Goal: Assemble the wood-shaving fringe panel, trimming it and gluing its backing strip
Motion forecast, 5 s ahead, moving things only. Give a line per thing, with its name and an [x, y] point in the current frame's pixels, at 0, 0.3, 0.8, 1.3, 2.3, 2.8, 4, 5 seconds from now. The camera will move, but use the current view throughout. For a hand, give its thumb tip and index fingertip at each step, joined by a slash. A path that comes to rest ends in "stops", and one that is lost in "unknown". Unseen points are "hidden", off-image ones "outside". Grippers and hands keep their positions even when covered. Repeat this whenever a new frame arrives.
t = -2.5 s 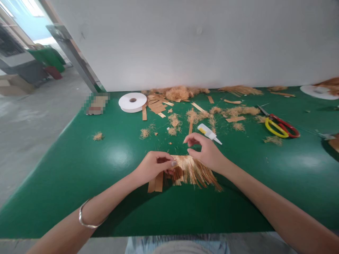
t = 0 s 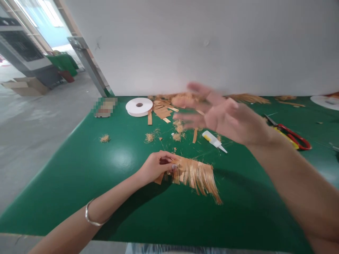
left hand: [177, 167]/[176, 162] [178, 167]/[174, 162] [178, 168]/[173, 161] [177, 169]/[173, 161] [179, 167]/[173, 160] [177, 167]/[173, 160] [177, 162]/[170, 157] [176, 168]/[170, 158]
right hand: [207, 113]/[182, 97] [193, 123]/[188, 115] [189, 96]/[180, 73] [232, 75]/[176, 91] [224, 126]/[195, 139] [197, 146]/[201, 122] [204, 129]/[211, 115] [191, 158]/[180, 133]

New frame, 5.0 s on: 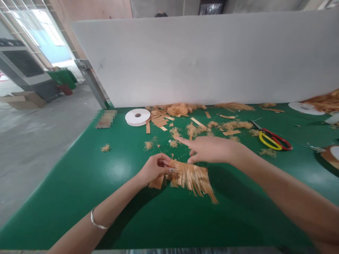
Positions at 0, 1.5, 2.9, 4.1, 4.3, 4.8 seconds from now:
left hand: [175, 171]/[169, 163] [175, 178]/[171, 164] [173, 185]/[176, 162] [172, 176]/[175, 160] stops
right hand: [187, 161]/[177, 140] [187, 126]/[193, 103] [183, 174]/[175, 175] [179, 179]/[180, 183] [174, 135]/[176, 125] [179, 122]/[179, 112]

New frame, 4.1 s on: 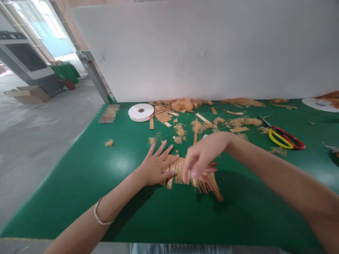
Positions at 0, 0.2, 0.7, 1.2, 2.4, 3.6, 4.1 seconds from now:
right hand: [187, 177]/[186, 180] [180, 131]/[182, 120] [186, 116]/[186, 106] [192, 121]/[184, 128] [164, 127]/[163, 133] [169, 138]/[170, 136] [180, 139]/[179, 162]

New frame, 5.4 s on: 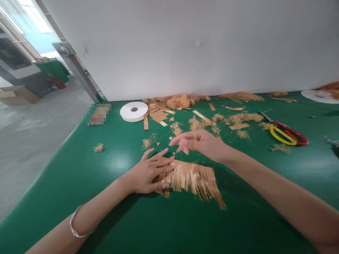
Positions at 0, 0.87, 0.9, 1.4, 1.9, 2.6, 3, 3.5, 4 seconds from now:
red and yellow scissors: [283, 131] [283, 131] [283, 131] [283, 131] [287, 129] [241, 106] [170, 125] [167, 125] [224, 137]
left hand: [168, 187]/[178, 167] [175, 143]/[172, 149] [173, 142]/[170, 149] [172, 144]/[167, 151] [175, 146]/[171, 152] [176, 147]/[175, 154] [175, 148]/[173, 154] [181, 152]/[179, 156] [172, 145]/[170, 150]
right hand: [181, 141]/[171, 149] [200, 141]/[188, 141] [206, 142]/[194, 141] [293, 117]/[288, 119] [278, 127]/[289, 129] [227, 117]/[227, 112] [170, 132]/[170, 128] [169, 134]/[169, 129] [222, 139]/[218, 133]

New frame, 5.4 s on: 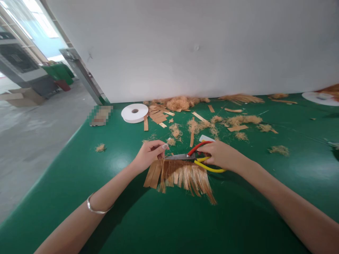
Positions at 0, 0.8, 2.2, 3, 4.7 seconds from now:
red and yellow scissors: [197, 157] [195, 156] [209, 125] [213, 121] [213, 121]
left hand: [167, 145]/[168, 151] [167, 144]/[167, 150] [166, 128]/[166, 133] [192, 125]/[189, 111] [181, 125]/[182, 126]
right hand: [205, 158]/[199, 157] [201, 158]/[197, 156] [210, 128]/[211, 127] [183, 106]/[181, 105] unknown

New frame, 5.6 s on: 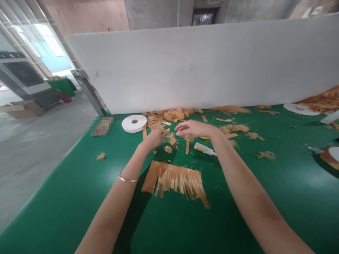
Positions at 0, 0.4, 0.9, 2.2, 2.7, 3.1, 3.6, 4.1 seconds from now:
tan wood-shaving fringe panel: [175, 180] [175, 180] [175, 180] [181, 185] stops
left hand: [166, 133]/[163, 139] [168, 133]/[167, 138] [156, 140]/[155, 135] [160, 177]/[157, 172] [164, 174]/[169, 175] [156, 173]/[172, 172] [160, 184]/[173, 191] [160, 178]/[169, 177]
right hand: [177, 134]/[175, 131] [174, 133]/[176, 137] [196, 124]/[195, 128] [197, 169]/[196, 167] [180, 175]/[174, 180] [192, 176]/[181, 185] [183, 175]/[177, 178] [170, 192]/[173, 191]

